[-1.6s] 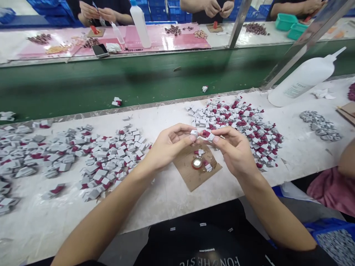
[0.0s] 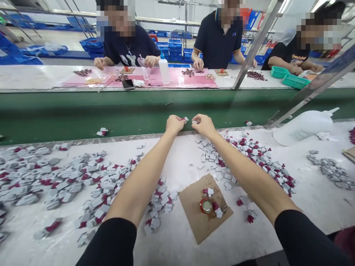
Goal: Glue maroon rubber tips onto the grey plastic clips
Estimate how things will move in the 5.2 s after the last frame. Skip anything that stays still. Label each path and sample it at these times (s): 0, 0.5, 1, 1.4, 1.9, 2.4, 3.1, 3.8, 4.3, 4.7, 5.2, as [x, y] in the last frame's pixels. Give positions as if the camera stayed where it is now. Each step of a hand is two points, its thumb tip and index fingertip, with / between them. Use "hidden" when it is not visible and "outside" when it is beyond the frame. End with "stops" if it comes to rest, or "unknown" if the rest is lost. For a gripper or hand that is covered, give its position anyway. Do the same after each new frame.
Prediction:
grey clip with maroon tip: [184, 120] [165, 148] stops
grey clip with maroon tip: [194, 122] [212, 146] [218, 199] [223, 220] [216, 219] [217, 219] [238, 185] [220, 175] [174, 122] [189, 125] [169, 147]
grey clip with maroon tip: [249, 123] [249, 123] [249, 123] [249, 123] [249, 123] [249, 123] [249, 123] [249, 123] [224, 131] [212, 134] [212, 177]
small grey plastic cap: hidden hidden hidden hidden [169, 155] [202, 176] [221, 174] [210, 168] hidden hidden hidden
left hand: [184, 124]/[182, 123] [212, 143]/[213, 142] [203, 187]/[206, 184] [140, 152]/[146, 145] [168, 159]/[170, 154] [204, 181]/[203, 174] [230, 179]/[224, 172] [217, 172]/[214, 167] [176, 125]/[173, 123] [193, 126]/[194, 123] [214, 173]/[211, 170]
right hand: [192, 126]/[191, 123] [212, 145]/[212, 138] [222, 197]/[222, 193] [229, 214]/[225, 213] [221, 213]/[213, 213] [219, 212]/[210, 214] [236, 179]/[231, 173] [217, 169]/[211, 165] [187, 129]/[185, 128] [207, 136]/[207, 132] [211, 177]/[213, 169]

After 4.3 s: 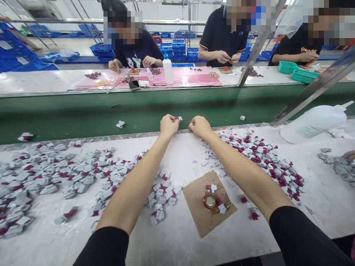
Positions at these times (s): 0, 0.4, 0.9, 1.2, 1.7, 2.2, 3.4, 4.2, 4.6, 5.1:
grey clip with maroon tip: [177, 119] [192, 121] [172, 139] stops
grey clip with maroon tip: [223, 130] [215, 130] [212, 175] [212, 195] [220, 211] [219, 212] [234, 185] [228, 179] [174, 138] [174, 123]
grey clip with maroon tip: [242, 118] [242, 118] [242, 118] [242, 118] [242, 118] [242, 118] [242, 118] [242, 118] [242, 118] [189, 125]
small grey plastic cap: hidden hidden hidden hidden [146, 150] [191, 164] [205, 169] [216, 169] hidden hidden
left hand: [179, 122]/[177, 120] [197, 122]/[197, 120] [217, 167]/[213, 164] [186, 170]/[189, 165] [148, 154]/[149, 151] [191, 168]/[191, 164] [209, 172]/[208, 168] [227, 176]/[221, 168] [178, 141]/[174, 138] [176, 125]/[173, 125]
right hand: [191, 126]/[189, 125] [211, 132]/[211, 128] [214, 171]/[215, 163] [220, 189]/[218, 188] [226, 203]/[224, 205] [222, 205]/[217, 207] [233, 176]/[231, 170] [223, 171]/[220, 166] [191, 134]/[187, 125] [183, 122]/[185, 118]

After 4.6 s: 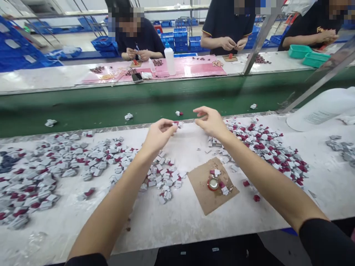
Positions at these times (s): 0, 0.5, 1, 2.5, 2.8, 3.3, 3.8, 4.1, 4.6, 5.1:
grey clip with maroon tip: [177, 125] [176, 111] [99, 121] stops
grey clip with maroon tip: [179, 113] [191, 114] [222, 130] [217, 191] [223, 188] [225, 188] [235, 163] [232, 158] [229, 163] [168, 127]
small grey plastic cap: hidden hidden hidden [184, 156] [190, 154] [193, 158] [207, 151] [214, 150] [217, 157] hidden
left hand: [182, 128]/[177, 126] [180, 116]/[176, 115] [216, 123]/[217, 123] [186, 158]/[185, 156] [192, 159]/[193, 154] [194, 162]/[196, 157] [212, 156]/[209, 150] [222, 156]/[216, 148] [226, 165]/[220, 156] [171, 130]/[169, 123]
right hand: [194, 123]/[190, 115] [186, 112]/[188, 108] [222, 127]/[224, 127] [224, 187]/[218, 188] [227, 186]/[221, 186] [226, 186]/[220, 187] [232, 158]/[233, 156] [230, 155]/[229, 151] [224, 159]/[223, 155] [187, 120]/[181, 115]

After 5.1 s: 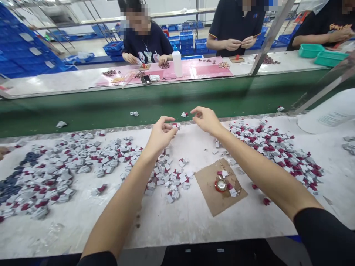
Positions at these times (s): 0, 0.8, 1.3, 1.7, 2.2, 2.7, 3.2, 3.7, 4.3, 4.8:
grey clip with maroon tip: [176, 127] [143, 124] [115, 122] stops
grey clip with maroon tip: [185, 115] [227, 102] [221, 174] [235, 191] [232, 193] [235, 192] [232, 188] [233, 185] [247, 165] [247, 163]
small grey plastic cap: hidden hidden hidden hidden hidden hidden hidden [220, 148] [220, 153] [225, 156]
left hand: [179, 130]/[177, 124] [210, 110]/[213, 105] [225, 162]/[223, 164] [184, 165]/[186, 161] [186, 163]/[185, 166] [197, 149]/[200, 144] [224, 143]/[228, 142] [224, 152]/[222, 148] [226, 151]/[223, 149] [235, 159]/[230, 160]
right hand: [194, 121]/[189, 116] [222, 101]/[223, 105] [224, 166]/[221, 163] [241, 188]/[239, 187] [237, 194]/[235, 192] [236, 189]/[233, 188] [233, 187]/[230, 188] [234, 184]/[231, 187] [242, 161]/[242, 157] [244, 162]/[242, 157]

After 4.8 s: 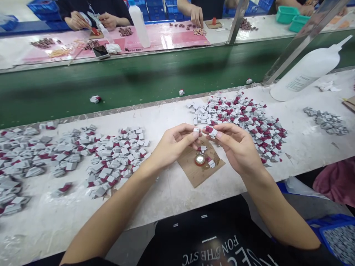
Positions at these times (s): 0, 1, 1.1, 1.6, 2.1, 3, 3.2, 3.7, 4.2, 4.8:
grey clip with maroon tip: [211, 131] [197, 131] [182, 122] [144, 98] [66, 91] stops
grey clip with maroon tip: [181, 92] [181, 92] [181, 92] [195, 92] [206, 92] [218, 150] [213, 156] [206, 157] [203, 157] [215, 132]
small grey plastic cap: hidden hidden hidden hidden hidden hidden hidden [183, 137] [183, 138] [203, 134]
left hand: [205, 132]/[203, 134] [200, 133]/[194, 131] [182, 123]/[178, 121] [147, 100]/[143, 100] [204, 85]/[204, 91] [189, 134]/[191, 127] [192, 131]/[193, 129] [183, 139]/[185, 140] [185, 142]/[185, 139] [209, 138]/[206, 134]
right hand: [214, 132]/[214, 130] [196, 132]/[195, 130] [186, 120]/[183, 117] [156, 96]/[152, 94] [204, 100]/[206, 90] [220, 152]/[215, 151] [216, 158]/[209, 158] [210, 160]/[203, 161] [206, 159]/[199, 162] [219, 133]/[218, 133]

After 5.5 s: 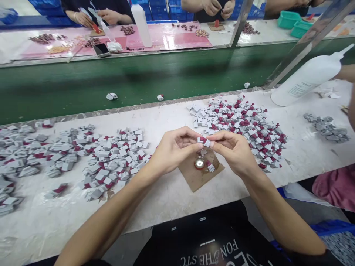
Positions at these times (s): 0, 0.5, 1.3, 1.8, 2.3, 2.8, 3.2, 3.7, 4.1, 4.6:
grey clip with maroon tip: [205, 141] [133, 111] [179, 88] [169, 90] stops
grey clip with maroon tip: [160, 98] [179, 94] [213, 87] [218, 134] [217, 160] [209, 161] [214, 155] [221, 134] [216, 136] [200, 142]
small grey plastic cap: hidden hidden hidden hidden hidden [189, 126] [194, 133] [205, 133] [205, 134] [196, 140]
left hand: [208, 148]/[203, 142] [136, 114]/[133, 110] [183, 93]/[182, 86] [205, 132]/[209, 132] [201, 113]/[203, 113] [193, 130]/[192, 125] [200, 136]/[196, 131] [215, 138]/[208, 132] [214, 139]/[207, 134] [206, 146]/[201, 141]
right hand: [206, 144]/[206, 142] [149, 102]/[144, 97] [213, 93]/[216, 92] [217, 136]/[216, 133] [215, 163]/[210, 158] [209, 163]/[204, 160] [213, 155]/[211, 149] [221, 136]/[220, 129] [216, 137]/[214, 132] [201, 143]/[201, 138]

